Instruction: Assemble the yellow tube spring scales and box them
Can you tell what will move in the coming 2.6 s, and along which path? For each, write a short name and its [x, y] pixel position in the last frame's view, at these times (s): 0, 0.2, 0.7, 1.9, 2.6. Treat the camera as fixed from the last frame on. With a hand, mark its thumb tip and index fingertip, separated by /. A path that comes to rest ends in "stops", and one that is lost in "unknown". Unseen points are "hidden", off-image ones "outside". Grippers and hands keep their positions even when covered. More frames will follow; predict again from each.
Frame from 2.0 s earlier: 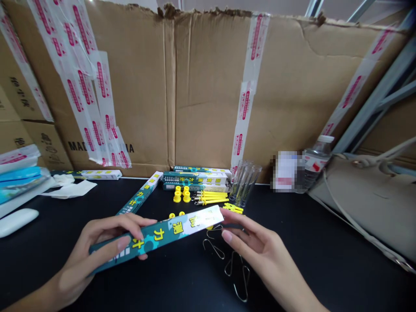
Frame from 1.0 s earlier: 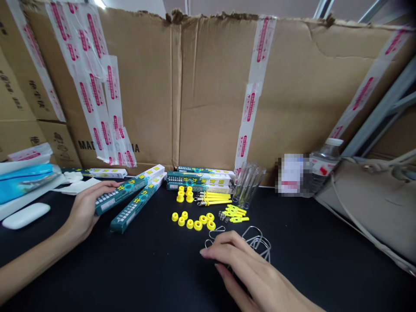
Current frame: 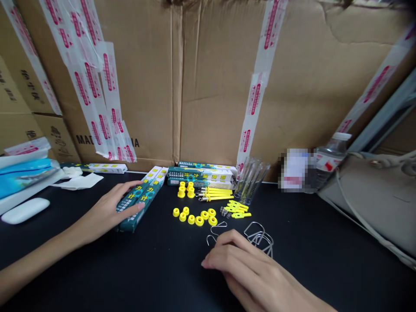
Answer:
long teal and white carton: [137, 191] [141, 188] [143, 184] stops
left hand: [142, 202]/[142, 182] [147, 218]/[153, 187] [149, 230]/[159, 200] [141, 227]/[155, 198] [145, 221]/[160, 199]
right hand: [232, 269]/[205, 271] [230, 267]/[204, 271] [229, 267]/[207, 275] [228, 240]/[249, 266] [227, 235]/[258, 259]

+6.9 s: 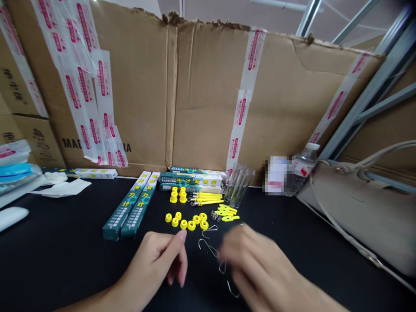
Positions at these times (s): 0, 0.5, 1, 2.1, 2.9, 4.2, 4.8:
yellow rod with metal spring: [208, 202] [203, 202] [187, 232] [185, 224] [185, 231] [190, 263] [183, 231]
yellow ring cap: [204, 224] [204, 224] hidden [205, 225] [209, 225] [201, 267] [184, 232]
left hand: [188, 231]/[181, 285] [184, 220]/[179, 260] [199, 250]/[194, 217] [186, 228]/[181, 223] [184, 232]/[179, 242] [194, 259]/[184, 272] [184, 231]/[187, 227]

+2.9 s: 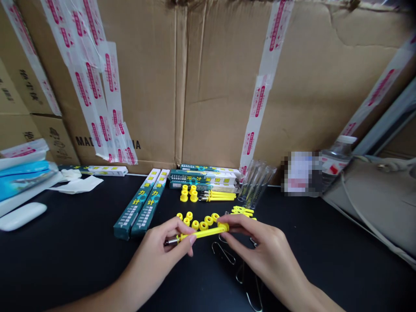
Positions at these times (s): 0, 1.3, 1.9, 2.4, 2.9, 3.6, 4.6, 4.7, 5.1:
yellow rod with metal spring: [198, 234] [206, 272] [196, 234] [196, 236] [194, 236] [194, 252] [194, 258] [193, 257] [188, 253]
yellow ring cap: [224, 227] [216, 275] [196, 234] [184, 238] hidden hidden hidden hidden hidden
metal S-hook: [225, 234] [225, 234] [225, 234] [225, 234] [229, 236] [227, 236] [215, 248] stops
left hand: [197, 234]/[191, 244] [209, 265]/[198, 278] [197, 234]/[199, 228] [199, 235]/[200, 242] [190, 229]/[195, 249] [194, 248]/[196, 263] [195, 256]/[209, 256] [193, 254]/[208, 249] [190, 249]/[202, 246]
right hand: [225, 230]/[219, 222] [213, 245]/[210, 265] [236, 223]/[227, 202] [232, 233]/[220, 230] [233, 232]/[231, 237] [229, 241]/[230, 244] [218, 243]/[213, 238] [218, 244]/[212, 244] [222, 246]/[210, 247]

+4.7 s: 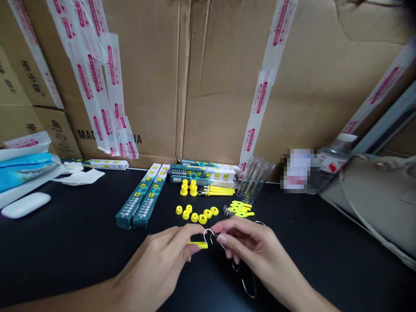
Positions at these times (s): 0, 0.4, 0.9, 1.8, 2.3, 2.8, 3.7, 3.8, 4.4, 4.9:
yellow rod with metal spring: [192, 244] [188, 241] [197, 253] [196, 259] [189, 250] [192, 250] [200, 250] [200, 250] [205, 246] [201, 247]
metal S-hook: [213, 235] [211, 236] [212, 247] [209, 250] [207, 243] [213, 247] [210, 248] [210, 248] [215, 242] [212, 241]
left hand: [193, 242]/[207, 239] [189, 238]/[201, 236] [194, 249]/[203, 259] [201, 257]/[203, 271] [196, 251]/[208, 238] [197, 253]/[200, 253] [206, 248]/[200, 277] [206, 247]/[200, 277] [205, 243]/[197, 276] [206, 251]/[200, 274]
right hand: [216, 234]/[211, 234] [221, 236]/[209, 237] [224, 240]/[210, 235] [218, 259]/[199, 244] [221, 256]/[204, 251] [218, 253]/[225, 272] [214, 255]/[216, 262] [214, 258]/[217, 269] [217, 254]/[222, 272] [216, 253]/[221, 271]

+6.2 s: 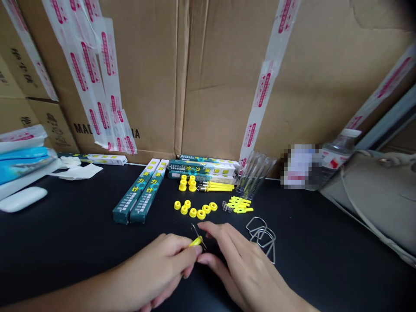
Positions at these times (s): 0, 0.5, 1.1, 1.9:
yellow rod with metal spring: [194, 244] [189, 256] [187, 228] [189, 224]
yellow ring cap: hidden hidden [173, 229] [194, 230]
metal S-hook: [199, 237] [209, 234] [223, 230] [218, 248]
left hand: [208, 242]/[190, 272] [203, 240]/[194, 262] [198, 229]/[192, 217] [191, 219]/[197, 211]
right hand: [204, 257]/[198, 232] [212, 249]/[204, 253] [222, 233]/[212, 224] [211, 248]/[206, 252]

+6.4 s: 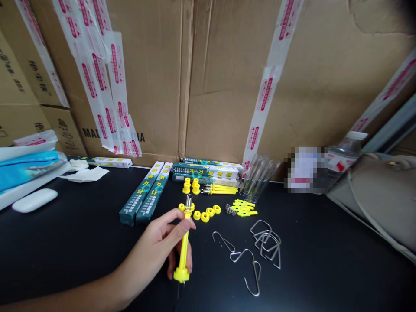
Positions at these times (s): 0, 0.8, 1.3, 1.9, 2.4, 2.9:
yellow rod with metal spring: [185, 238] [186, 239] [186, 240] [186, 239] [183, 255] [181, 257]
yellow ring cap: [181, 275] [182, 276] [181, 276] [181, 275] [164, 286] [161, 289]
metal S-hook: [179, 290] [179, 291] [178, 296] [179, 290] [159, 295] [156, 296]
left hand: [198, 217]/[193, 232] [199, 217]/[195, 230] [201, 219]/[195, 233] [199, 218]/[194, 231] [204, 231]/[194, 253] [205, 239]/[189, 261]

